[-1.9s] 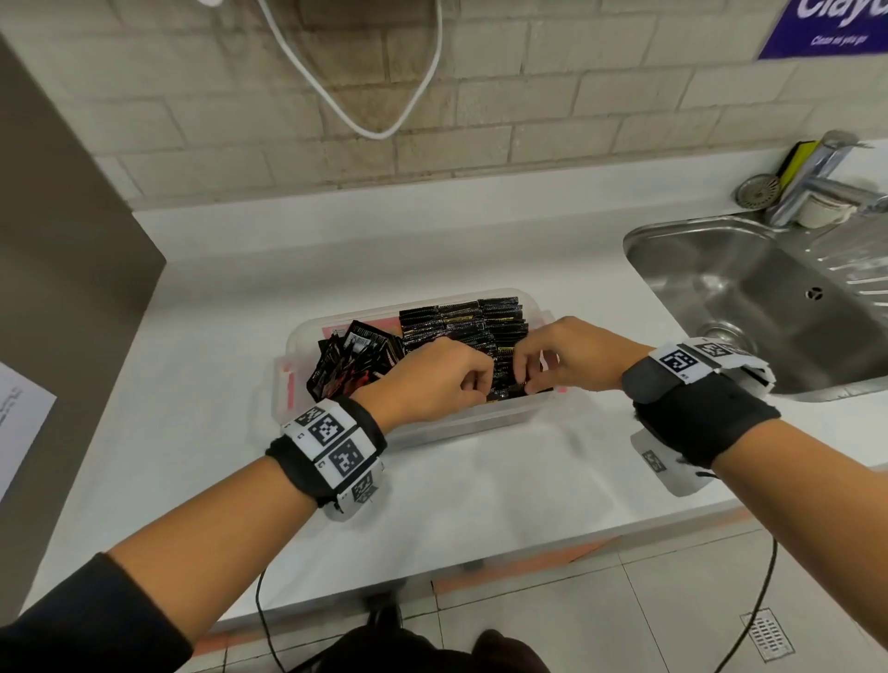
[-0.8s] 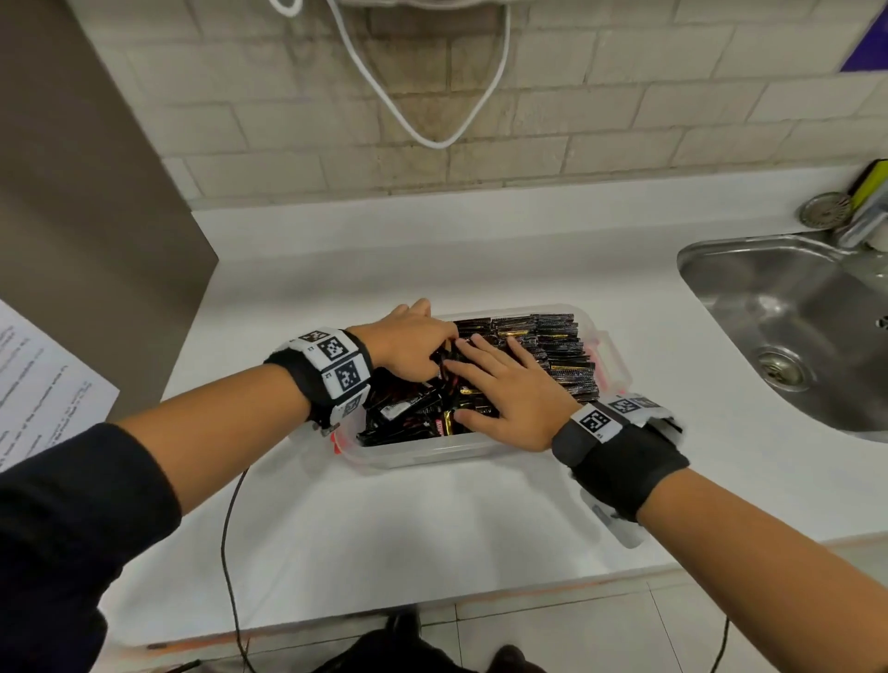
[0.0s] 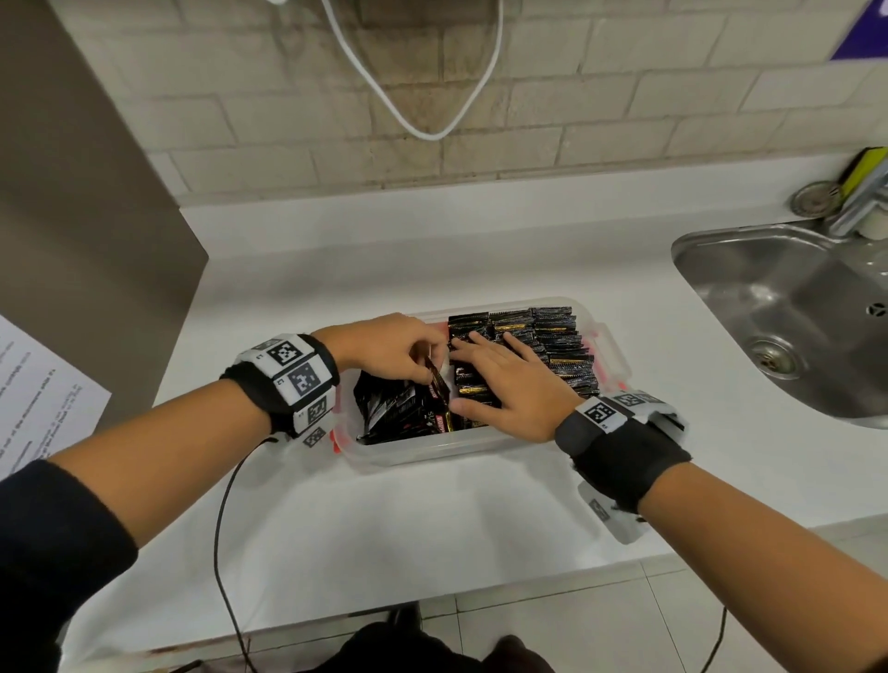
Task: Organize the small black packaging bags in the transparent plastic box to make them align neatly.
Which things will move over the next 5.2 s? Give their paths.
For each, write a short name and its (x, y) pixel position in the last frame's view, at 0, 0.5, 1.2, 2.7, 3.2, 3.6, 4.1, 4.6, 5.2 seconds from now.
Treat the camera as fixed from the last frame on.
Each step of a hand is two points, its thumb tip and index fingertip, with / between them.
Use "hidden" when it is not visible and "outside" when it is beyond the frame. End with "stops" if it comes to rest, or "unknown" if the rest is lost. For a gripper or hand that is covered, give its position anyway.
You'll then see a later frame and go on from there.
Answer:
bunch of small black packets: (397, 407) (397, 407) (397, 407) (397, 407) (397, 407) (414, 407) (424, 406) (424, 414) (395, 417)
small black packet with red print: (436, 375) (442, 339) (492, 336) hidden hidden hidden hidden hidden hidden
left hand: (430, 382)/(437, 373) (430, 346)/(420, 330) (494, 344)/(496, 334) (490, 409)/(492, 409) (444, 357)/(466, 356) (431, 359)/(434, 355) (447, 374)/(434, 362) (446, 376)/(419, 400) (409, 421)/(420, 408)
right hand: (453, 402)/(449, 355) (464, 384)/(454, 332) (507, 345)/(512, 328) (492, 392)/(476, 355) (476, 403)/(463, 343) (462, 418)/(459, 344) (461, 415)/(460, 344) (464, 415)/(461, 344) (458, 410)/(445, 360)

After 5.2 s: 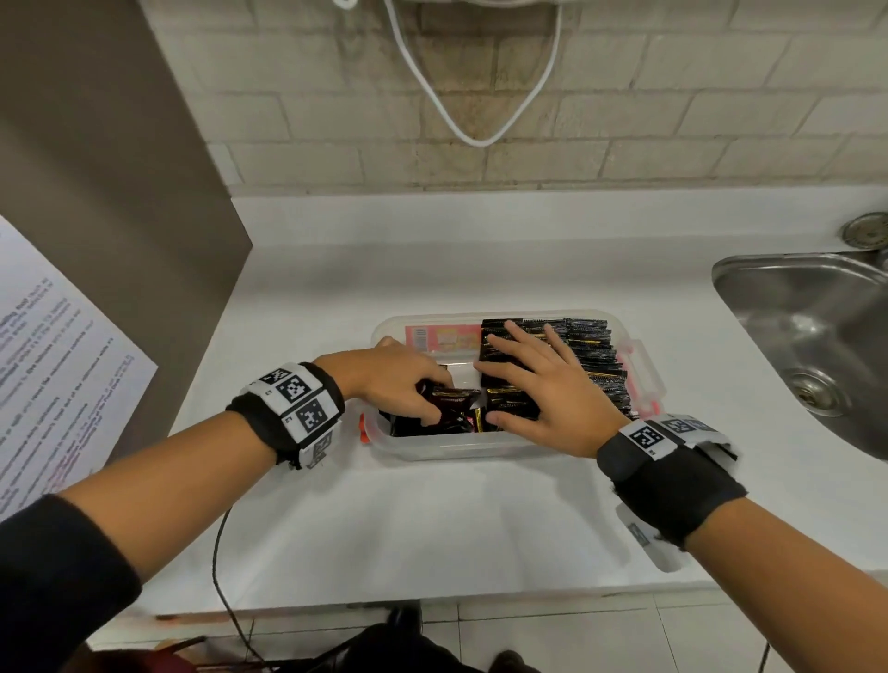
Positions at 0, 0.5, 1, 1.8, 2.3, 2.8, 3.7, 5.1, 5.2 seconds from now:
bunch of small black packets: (438, 408) (414, 404) (394, 397) (383, 384) (383, 383) (378, 384) (365, 386) (365, 376) (360, 379)
small black packet with red print: hidden (456, 384) (452, 327) (450, 345) (444, 340) (444, 340) (444, 340) hidden hidden
small black packet with red print: hidden hidden hidden hidden hidden hidden (451, 382) (450, 343) (451, 342)
left hand: (437, 418)/(447, 407) (455, 420)/(437, 398) (458, 413)/(438, 398) (458, 409)/(435, 398) (458, 410)/(435, 400) (457, 408)/(431, 400) (454, 404)/(421, 400) (465, 398)/(434, 406) (461, 382)/(433, 408)
right hand: (486, 412)/(476, 361) (470, 383)/(461, 375) (471, 316)/(465, 311) (467, 331)/(459, 327) (467, 412)/(454, 389) (466, 407)/(451, 381) (455, 348)/(429, 331) (457, 329)/(437, 323) (460, 327)/(434, 315)

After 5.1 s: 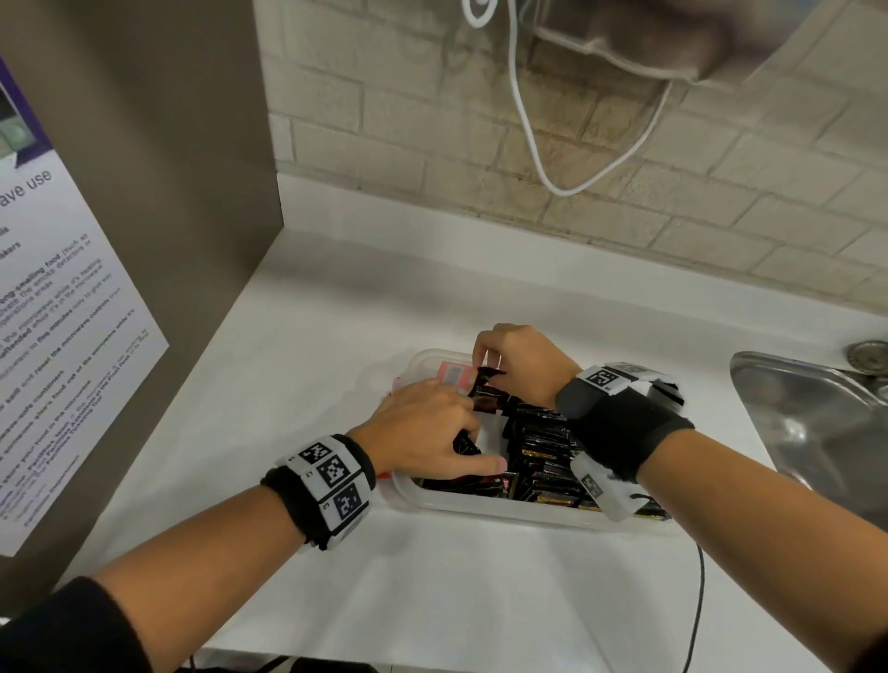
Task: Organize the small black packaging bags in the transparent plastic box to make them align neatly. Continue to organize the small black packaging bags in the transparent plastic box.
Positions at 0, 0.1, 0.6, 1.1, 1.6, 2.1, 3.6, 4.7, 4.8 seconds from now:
bunch of small black packets: (463, 451) (462, 458) (451, 458) (457, 462) (446, 456) stops
small black packet with red print: hidden hidden hidden hidden (476, 419) (483, 412) (504, 390) (493, 397) (491, 396)
left hand: (507, 459)/(460, 453) (507, 442)/(460, 456) (481, 433)/(454, 430) (487, 443)/(458, 414) (469, 436)/(479, 403) (467, 438)/(478, 398) (465, 441)/(459, 416) (466, 436)/(447, 421) (465, 436)/(444, 424)
right hand: (499, 376)/(479, 364) (502, 374)/(477, 355) (504, 374)/(480, 349) (509, 377)/(482, 349) (514, 384)/(492, 369) (486, 413)/(494, 400) (511, 381)/(494, 357) (504, 385)/(476, 352) (502, 390)/(475, 351)

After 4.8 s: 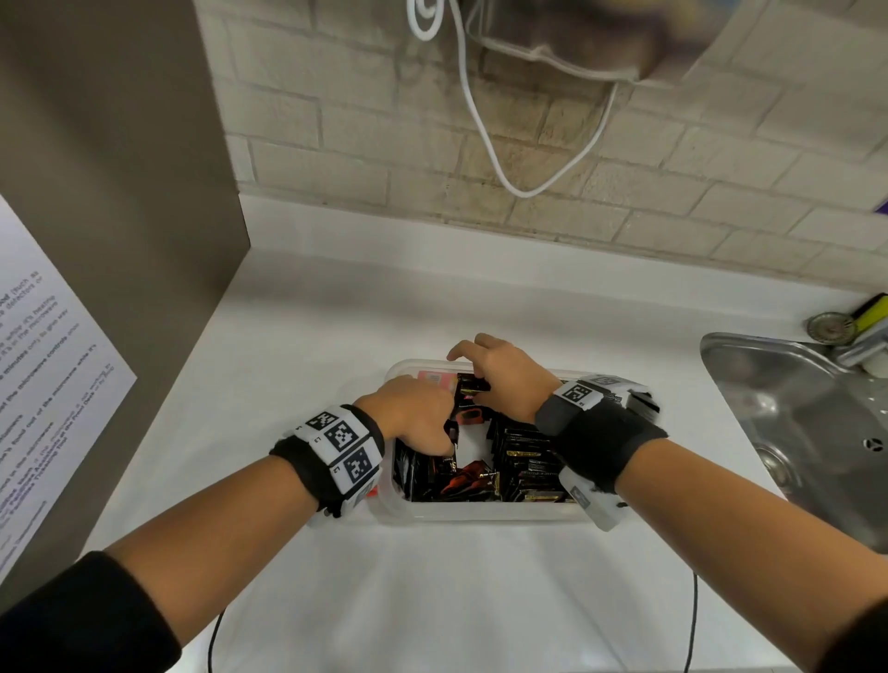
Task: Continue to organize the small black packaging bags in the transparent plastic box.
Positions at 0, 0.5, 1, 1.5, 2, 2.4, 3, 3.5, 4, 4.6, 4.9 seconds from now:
small black packet with red print: hidden hidden hidden (458, 422) (462, 413) (487, 403) (494, 389) (471, 394) (474, 396) hidden hidden
left hand: (450, 441)/(428, 431) (450, 444)/(436, 428) (452, 443)/(443, 419) (451, 447)/(434, 431) (452, 451)/(471, 412) (457, 447)/(461, 423) (457, 441)/(455, 423) (458, 438)/(452, 427) (455, 439)/(449, 429) (456, 437)/(451, 426) (458, 436)/(444, 428)
right hand: (482, 392)/(452, 356) (483, 392)/(471, 364) (488, 388)/(478, 374) (468, 427)/(460, 406) (479, 418)/(486, 412) (503, 390)/(495, 384) (498, 375)/(493, 357) (480, 388)/(468, 381) (489, 398)/(475, 374) (460, 436)/(474, 420) (468, 430)/(474, 425)

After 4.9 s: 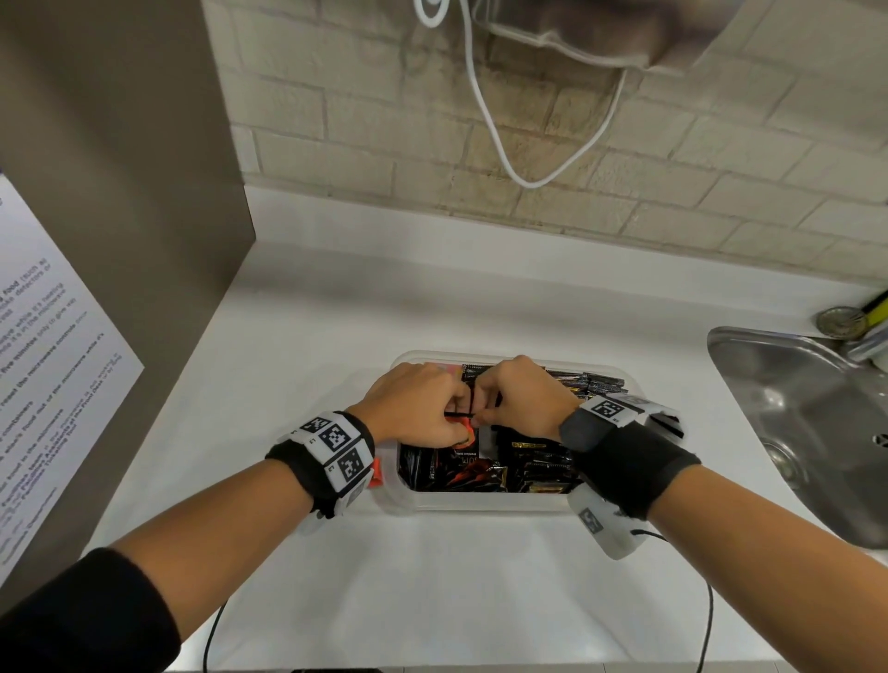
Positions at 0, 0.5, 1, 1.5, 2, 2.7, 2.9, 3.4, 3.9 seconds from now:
small black packet with red print: (463, 423) (462, 416) (461, 420) (464, 421) (461, 423) (466, 423) (468, 424) (474, 424) (488, 395)
left hand: (463, 427)/(449, 419) (465, 422)/(453, 419) (461, 424)/(445, 418) (464, 424)/(448, 420) (460, 425)/(443, 417) (463, 427)/(467, 409) (461, 427)/(469, 400) (468, 430)/(460, 419) (460, 425)/(444, 422)
right hand: (473, 422)/(479, 416) (478, 407)/(482, 406) (474, 413)/(483, 411) (483, 415)/(485, 415) (466, 430)/(471, 412) (480, 425)/(481, 415) (477, 427)/(468, 414) (488, 410)/(482, 412) (493, 393)/(488, 374)

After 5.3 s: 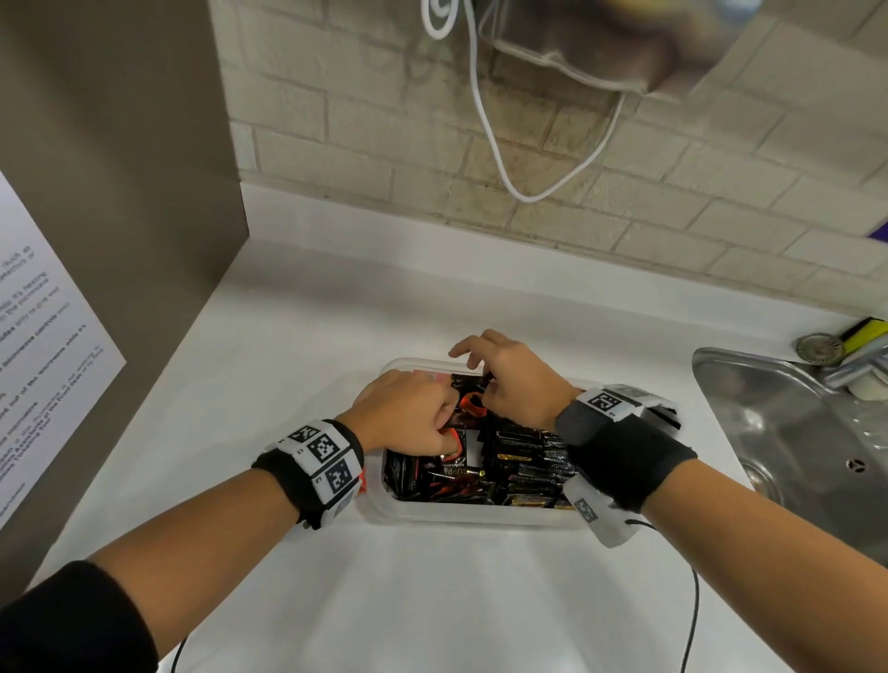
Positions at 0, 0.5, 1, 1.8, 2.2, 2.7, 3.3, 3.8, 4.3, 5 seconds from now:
small black packet with red print: (452, 444) (453, 444) (455, 445) (453, 443) (457, 444) (475, 413) (480, 389) (473, 411) (466, 419) hidden
right hand: (494, 390)/(454, 356) (475, 395)/(430, 362) (474, 415)/(454, 339) (477, 414)/(468, 384) (465, 441)/(471, 430) (479, 394)/(480, 382) (495, 404)/(491, 358) (479, 387)/(477, 381) (474, 409)/(477, 393) (455, 442)/(456, 439)

